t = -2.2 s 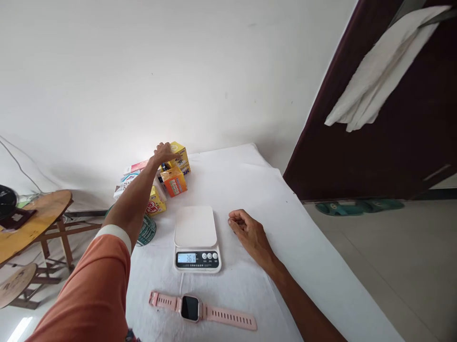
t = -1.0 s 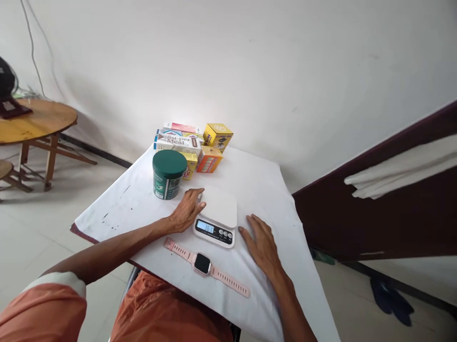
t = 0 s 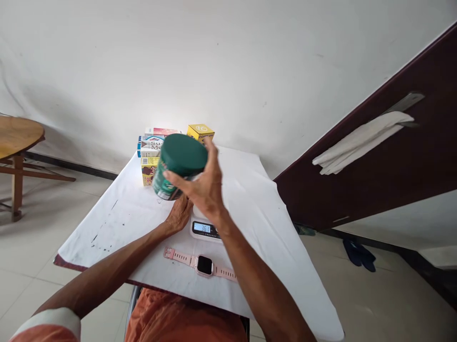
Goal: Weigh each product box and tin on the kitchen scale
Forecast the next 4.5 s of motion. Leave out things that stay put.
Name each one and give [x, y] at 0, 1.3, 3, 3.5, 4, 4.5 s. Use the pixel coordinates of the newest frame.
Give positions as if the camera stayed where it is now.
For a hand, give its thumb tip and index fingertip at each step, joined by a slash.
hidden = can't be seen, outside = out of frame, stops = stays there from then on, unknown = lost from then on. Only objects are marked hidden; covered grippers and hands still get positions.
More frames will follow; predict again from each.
green tin with lid: [179, 165] [227, 189] hidden [255, 151] stops
white Super Meal box: [151, 149] [151, 149] [151, 149] [162, 146] [158, 148] [181, 150]
left hand: [195, 199]/[197, 197] [189, 194]/[189, 190] [192, 194]/[190, 191] [191, 196]/[191, 191] [191, 196]/[191, 190] [189, 193]/[189, 193]
right hand: [165, 175]/[206, 136] [244, 202]/[259, 187] unknown

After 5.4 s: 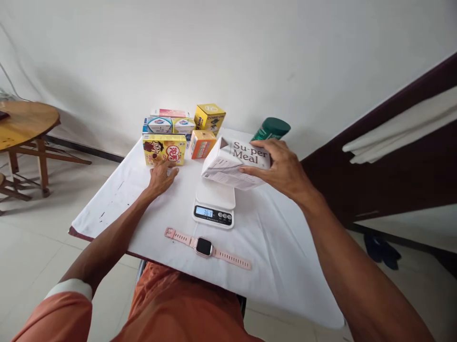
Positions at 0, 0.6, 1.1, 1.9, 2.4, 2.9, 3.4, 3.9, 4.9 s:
white Super Meal box: [236, 162] [224, 172] [227, 171] [227, 171] [231, 171] [262, 132] [251, 135] [259, 135] [259, 135]
yellow WATER box: [209, 119] [209, 119] [209, 119] [209, 119] [209, 119] [209, 119] [209, 119] [209, 117] [248, 110]
left hand: [177, 171]/[176, 168] [176, 173]/[176, 167] [176, 174]/[177, 169] [176, 177]/[176, 172] [177, 177]/[176, 172] [178, 178]/[178, 174] [179, 179]/[180, 174] stops
right hand: [239, 168]/[247, 146] [222, 177]/[229, 152] [272, 191]/[261, 195] [250, 192]/[257, 177] [246, 183]/[246, 170] [252, 143]/[267, 141] [244, 142]/[264, 142] [203, 118]/[224, 105] [250, 110]/[270, 91]

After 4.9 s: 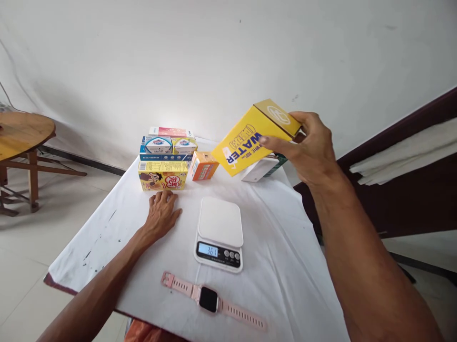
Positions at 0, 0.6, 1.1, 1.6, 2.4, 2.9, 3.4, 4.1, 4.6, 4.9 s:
yellow WATER box: [256, 138] [241, 209] [242, 211] [242, 211] [241, 209] [266, 213] [303, 182] [291, 176] stops
right hand: [259, 139]/[280, 117] [247, 229]/[245, 179] [303, 205]/[277, 201] [266, 219]/[257, 223] [240, 241]/[249, 182] [262, 238]/[265, 203] [294, 191]/[305, 180] [280, 188]/[283, 178] [239, 198]/[246, 172] [171, 185]/[170, 159]

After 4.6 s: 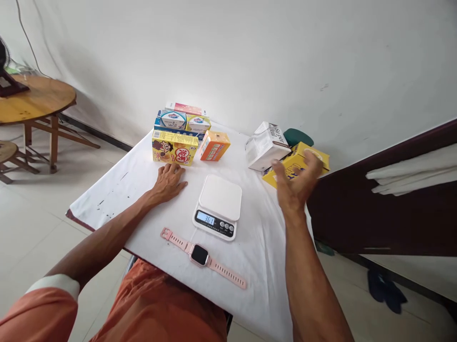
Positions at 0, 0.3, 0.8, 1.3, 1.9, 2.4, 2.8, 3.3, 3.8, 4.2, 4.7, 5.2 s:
yellow cartoon snack box: [175, 148] [173, 148] [185, 131] [237, 185] [231, 186] [231, 186] [259, 185] [292, 184] [282, 177] [293, 179] stops
small orange box: [214, 146] [214, 146] [214, 146] [214, 146] [214, 146] [214, 146] [214, 146] [214, 146] [214, 146] [214, 146] [220, 144] [240, 172]
left hand: [185, 183]/[186, 174] [185, 184]/[185, 175] [184, 183]/[185, 176] [192, 185]/[196, 177] [191, 186]/[196, 180] [192, 186]/[196, 181] [192, 186]/[195, 181] [192, 186]/[195, 181] [192, 187]/[196, 181] [210, 163]/[213, 148] [216, 151]/[218, 136] [230, 176]/[238, 154]
right hand: [245, 174]/[257, 151] [182, 157]/[184, 132] [193, 142]/[199, 128] [246, 194]/[251, 176] [274, 206]/[263, 207] [270, 206]/[264, 201] unknown

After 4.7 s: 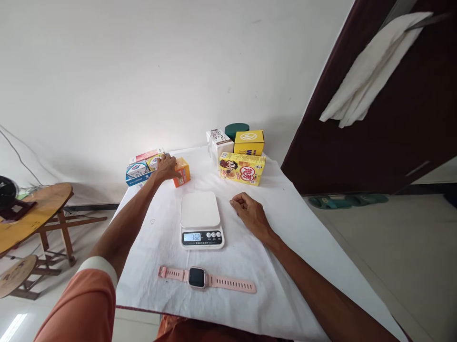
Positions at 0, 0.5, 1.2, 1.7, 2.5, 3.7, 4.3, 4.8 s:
small orange box: [181, 172] [189, 189] [198, 203] [199, 201] [211, 164] stops
blue and white soap box: [136, 169] [136, 169] [136, 169] [136, 169] [136, 169] [176, 197] [198, 209] [200, 208]
left hand: [181, 178]/[176, 167] [185, 195]/[183, 177] [184, 192]/[179, 176] [199, 208]/[200, 185] [213, 167]/[208, 155] [176, 208]/[172, 192] [186, 214]/[180, 194] [202, 220]/[201, 193]

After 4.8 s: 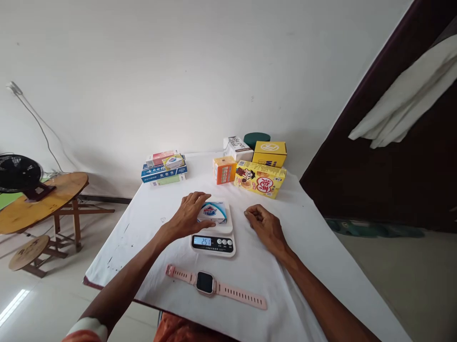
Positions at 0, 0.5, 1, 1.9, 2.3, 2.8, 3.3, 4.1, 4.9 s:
blue and white soap box: [214, 213] [213, 185] [228, 158] stops
yellow and white soap box: [174, 161] [174, 161] [174, 161] [175, 160] [178, 166] [216, 212] [217, 212] [230, 168] [244, 140]
left hand: [214, 225]/[215, 198] [213, 190]/[211, 178] [231, 165]/[224, 151] [176, 166]/[170, 159] [177, 172]/[172, 164] [213, 222]/[211, 205] [202, 196]/[197, 178] [230, 177]/[227, 164] [242, 149]/[242, 136]

